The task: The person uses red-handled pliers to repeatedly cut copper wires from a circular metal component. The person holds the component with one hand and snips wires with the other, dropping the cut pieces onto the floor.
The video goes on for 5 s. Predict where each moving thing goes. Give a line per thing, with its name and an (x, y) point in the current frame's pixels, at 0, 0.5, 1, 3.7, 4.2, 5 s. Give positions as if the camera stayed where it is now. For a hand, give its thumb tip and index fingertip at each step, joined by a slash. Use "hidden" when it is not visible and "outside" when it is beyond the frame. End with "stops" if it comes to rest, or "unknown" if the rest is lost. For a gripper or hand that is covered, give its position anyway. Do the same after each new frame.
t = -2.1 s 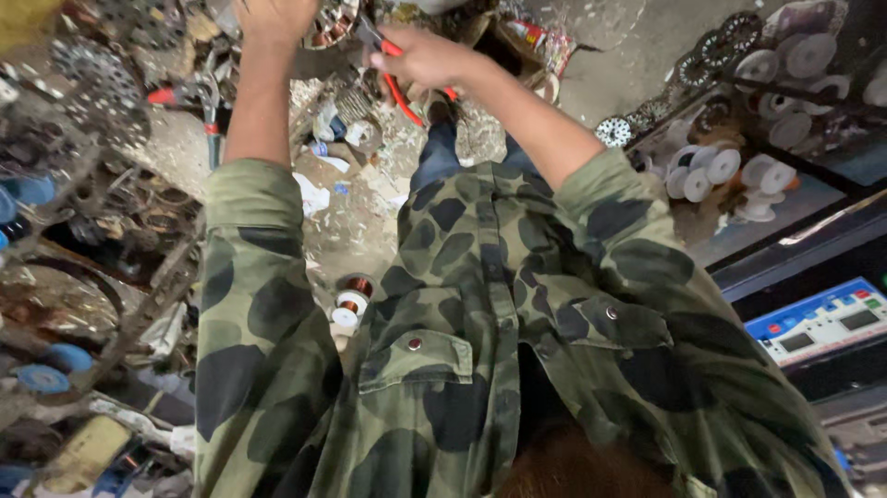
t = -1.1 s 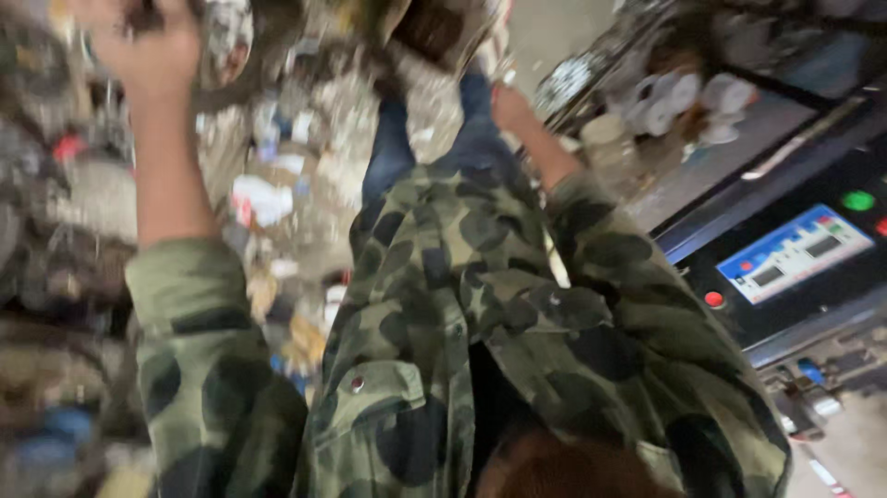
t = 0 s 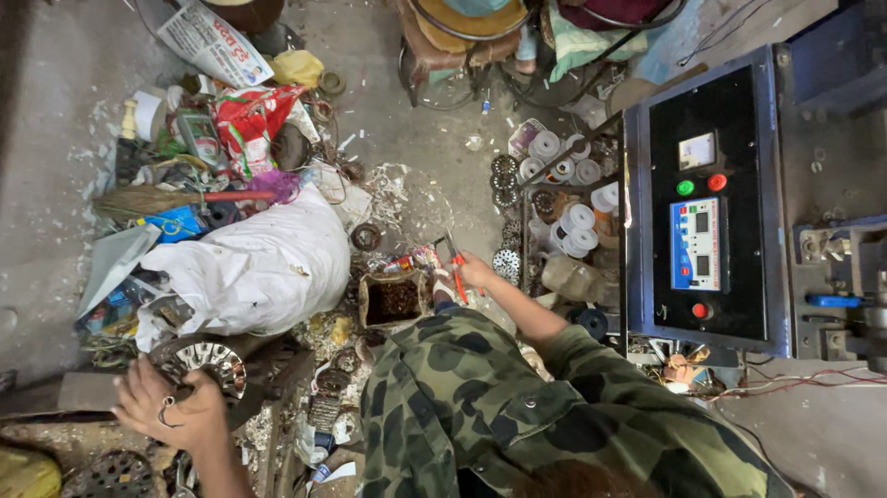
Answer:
red-handled pliers: (453, 264) (422, 270) (419, 265) (283, 375) (278, 361) (331, 324)
round slotted metal stator with shaft: (202, 376) (200, 386) (204, 373) (204, 391) (196, 393) (184, 395)
left hand: (181, 374)/(145, 360) (183, 375)/(171, 355) (184, 370)/(175, 344) (184, 383)/(180, 385) unknown
right hand: (447, 263)/(441, 256) (419, 271)/(415, 267) (416, 269)/(410, 267) (284, 384)/(290, 377) (280, 371)/(289, 372) (335, 332)/(332, 334)

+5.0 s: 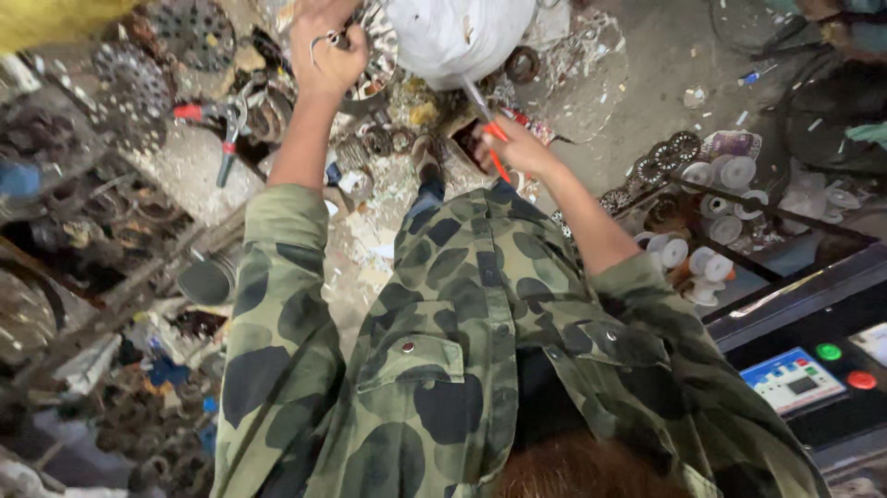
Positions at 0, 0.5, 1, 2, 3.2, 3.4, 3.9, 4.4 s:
red-handled pliers: (491, 127) (554, 103) (460, 129) (456, 78) (456, 114) (445, 111) (446, 178) (420, 96)
round slotted metal stator with shaft: (356, 50) (320, 0) (353, 45) (370, 60) (370, 71) (375, 79) (384, 114) (377, 59)
left hand: (353, 28)/(358, 4) outside (335, 25)/outside (377, 28)/(368, 27) (362, 31)/(352, 44) (375, 39)/(364, 50) (384, 65)/(386, 41) (372, 51)/(378, 31)
right hand: (488, 138)/(481, 136) (544, 110)/(540, 107) (458, 128)/(454, 140) (460, 96)/(474, 95) (461, 125)/(460, 101) (459, 129)/(457, 106) (433, 167)/(434, 173) (422, 132)/(425, 113)

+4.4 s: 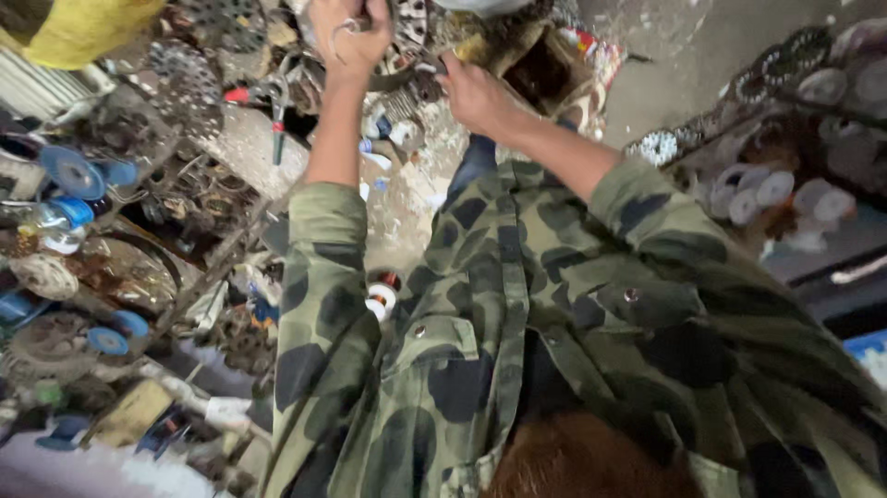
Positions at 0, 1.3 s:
right hand: (442, 103)/(445, 83) (445, 77)/(454, 56)

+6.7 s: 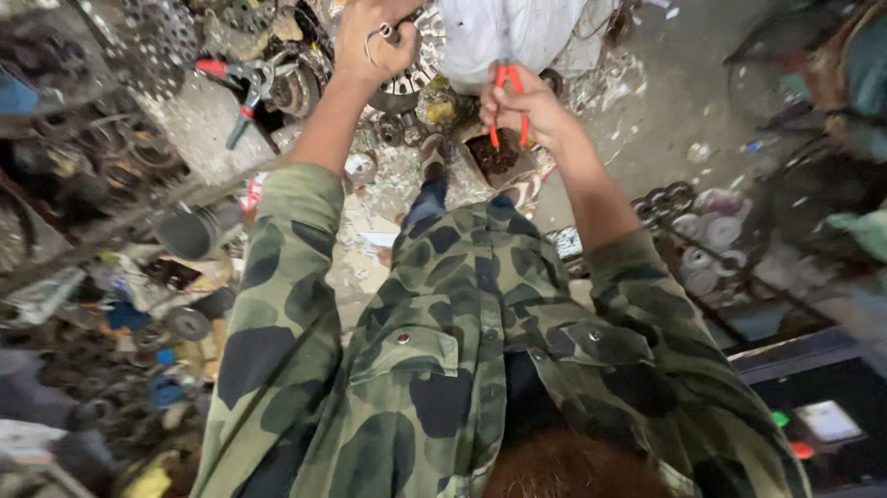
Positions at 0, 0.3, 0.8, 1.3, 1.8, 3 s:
red-handled pliers: (507, 76) (525, 137) (480, 109) (467, 98) (457, 116) (482, 127)
left hand: (406, 23)/outside (400, 5)/outside (391, 11)/outside (396, 14)/(389, 10) (405, 23)/outside (418, 6)/(405, 9)
right hand: (498, 88)/(494, 81) (515, 145)/(514, 131) (482, 116)/(477, 89) (467, 114)/(462, 95) (456, 127)/(456, 131) (479, 149)/(467, 130)

